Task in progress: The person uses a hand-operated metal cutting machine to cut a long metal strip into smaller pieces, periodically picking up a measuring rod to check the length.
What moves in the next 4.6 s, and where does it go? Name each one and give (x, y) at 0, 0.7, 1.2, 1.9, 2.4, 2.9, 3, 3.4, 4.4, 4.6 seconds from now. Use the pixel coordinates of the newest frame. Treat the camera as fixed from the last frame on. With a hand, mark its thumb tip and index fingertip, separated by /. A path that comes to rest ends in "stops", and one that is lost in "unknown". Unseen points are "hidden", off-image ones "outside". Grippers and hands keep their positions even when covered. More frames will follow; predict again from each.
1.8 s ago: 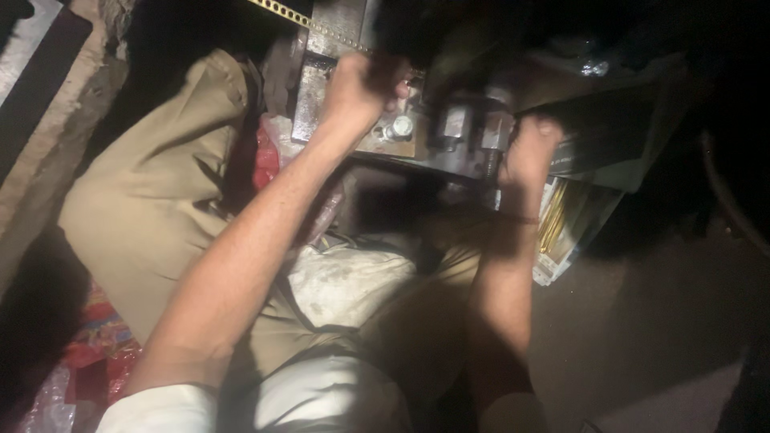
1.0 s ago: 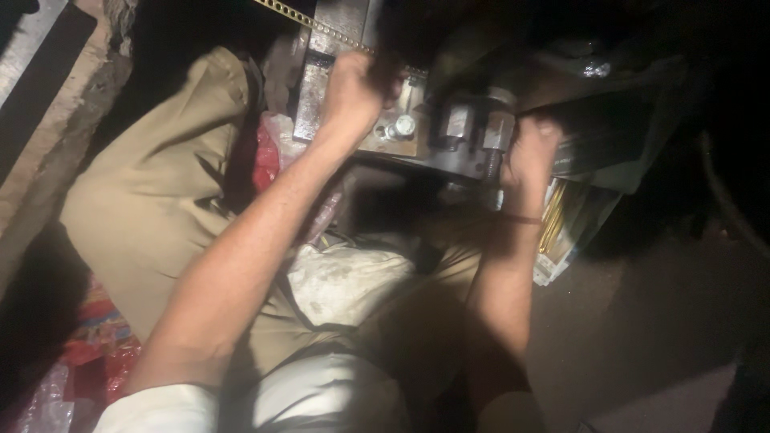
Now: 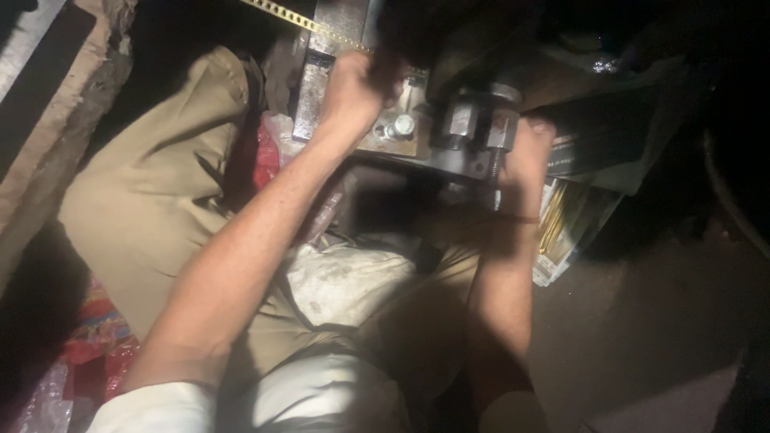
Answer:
perforated brass strip: (310, 25) (318, 25) (322, 23) (292, 15) (288, 12) (283, 8) (284, 6) (272, 4) (246, 3) (262, 32)
left hand: (397, 60)/(403, 79) (397, 61)/(402, 82) (408, 61)/(409, 79) (395, 54)/(402, 76) (394, 56)/(399, 77) (404, 58)/(403, 81) (405, 59)/(404, 82) (391, 52)/(400, 73) (389, 69)/(402, 71) (349, 54)/(345, 39)
right hand: (515, 114)/(518, 120) (516, 113)/(520, 119) (515, 116)/(508, 116) (505, 111)/(505, 116) (501, 112)/(507, 113) (499, 112)/(499, 114) (496, 112)/(495, 115) (494, 108)/(496, 113) (490, 104)/(483, 109) (522, 143)/(518, 141)

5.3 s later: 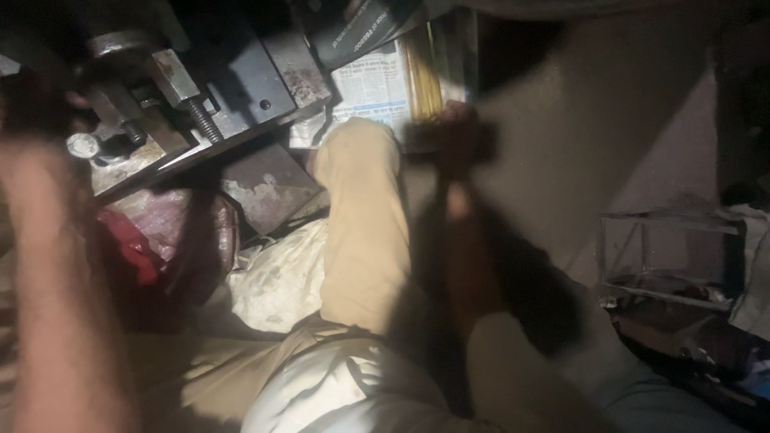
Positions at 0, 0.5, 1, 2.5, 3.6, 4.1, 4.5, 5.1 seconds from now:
plain brass strip: hidden hidden hidden hidden hidden (373, 12) (384, 34) (439, 60)
left hand: (42, 80)/(61, 80) (28, 87)/(46, 87) (38, 96)/(47, 95) (30, 84)/(54, 112) (8, 79)/(54, 107) (14, 82)/(60, 110) outside (27, 169)/(69, 185)
right hand: (427, 121)/(428, 123) (438, 114)/(439, 118) (439, 103)/(439, 110) (438, 92)/(449, 103) (404, 111)/(389, 111) (361, 26)/(359, 6) (370, 42)/(357, 30) (414, 75)/(414, 59)

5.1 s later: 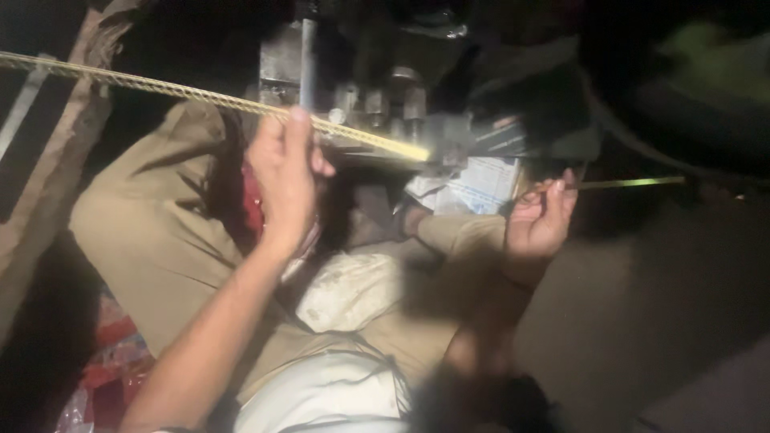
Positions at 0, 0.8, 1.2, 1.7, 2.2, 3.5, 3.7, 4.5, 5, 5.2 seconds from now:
perforated brass strip: (199, 95) (126, 208) hidden hidden hidden hidden hidden hidden hidden hidden
plain brass strip: (590, 185) (587, 304) (490, 306) (559, 260) (544, 166) (539, 170) (536, 162) hidden hidden hidden
left hand: (296, 111)/(305, 132) (32, 269)/(62, 258) (332, 380)/(328, 319) (340, 258)/(342, 246) (348, 242)/(346, 246) (352, 248)/(346, 251) (354, 248)/(349, 248) (366, 271)/(365, 265) (369, 279)/(371, 265) (372, 280)/(374, 264)
right hand: (561, 185)/(568, 173) (557, 305)/(565, 288) (414, 316)/(413, 309) (522, 249)/(511, 238) (525, 142)/(512, 133) (514, 144)/(502, 137) (515, 140)/(506, 133) (520, 91)/(519, 73) (526, 97)/(513, 88) (539, 101)/(530, 83)

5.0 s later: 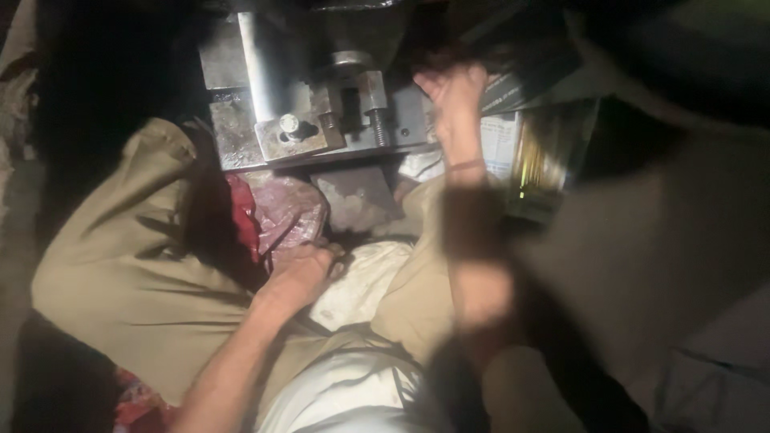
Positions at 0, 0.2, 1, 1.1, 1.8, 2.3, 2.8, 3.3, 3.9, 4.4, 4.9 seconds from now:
left hand: (340, 266)/(340, 252) (343, 266)/(343, 251) (346, 266)/(346, 250) (346, 266)/(344, 257) (345, 261)/(346, 262) (231, 137)/(239, 127) (257, 77)/(229, 42) (276, 74)/(266, 45) (283, 74)/(279, 53) (276, 73)/(274, 49) (277, 69)/(269, 47)
right hand: (463, 62)/(450, 55) (475, 63)/(465, 47) (480, 53)/(470, 42) (479, 55)/(471, 44) (482, 59)/(472, 53) (487, 63)/(478, 64) (489, 63)/(483, 58) (499, 74)/(497, 77) (497, 68)/(492, 69) (502, 59)/(492, 52) (501, 65)/(498, 68)

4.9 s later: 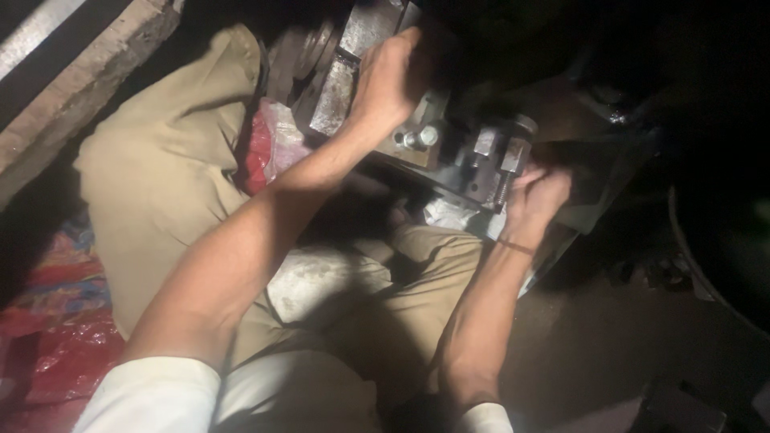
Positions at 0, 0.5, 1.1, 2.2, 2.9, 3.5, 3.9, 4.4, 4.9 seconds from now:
left hand: (418, 58)/(421, 34) (412, 62)/(418, 25) (416, 66)/(419, 36) (444, 84)/(433, 96) (447, 85)/(418, 69) (449, 87)/(431, 81) (440, 84)/(427, 71) (448, 84)/(435, 73) (450, 80)/(437, 83)
right hand: (552, 164)/(552, 166) (547, 163)/(545, 160) (555, 156)/(555, 145) (551, 154)/(547, 151) (557, 157)/(550, 147) (563, 157)/(556, 139) (547, 161)/(544, 161) (550, 162)/(548, 151) (555, 164)/(544, 148)

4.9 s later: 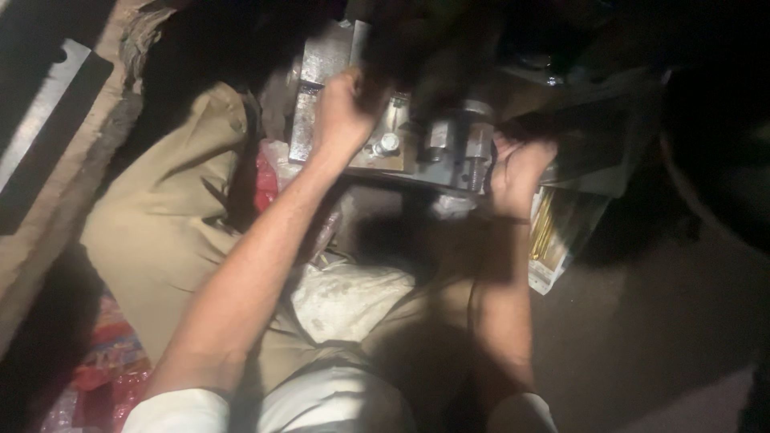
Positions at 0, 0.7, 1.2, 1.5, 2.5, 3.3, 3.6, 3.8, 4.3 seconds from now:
left hand: (388, 86)/(378, 92) (382, 87)/(377, 86) (376, 93)/(372, 97) (371, 90)/(374, 96) (374, 95)/(381, 95) (382, 90)/(385, 95) (383, 80)/(389, 98) (385, 85)/(388, 97) (375, 82)/(382, 97)
right hand: (543, 132)/(526, 119) (527, 130)/(522, 123) (534, 128)/(518, 113) (533, 128)/(521, 120) (534, 133)/(519, 118) (531, 131)/(522, 119) (523, 123)/(518, 120) (524, 128)/(517, 126) (526, 128)/(518, 122)

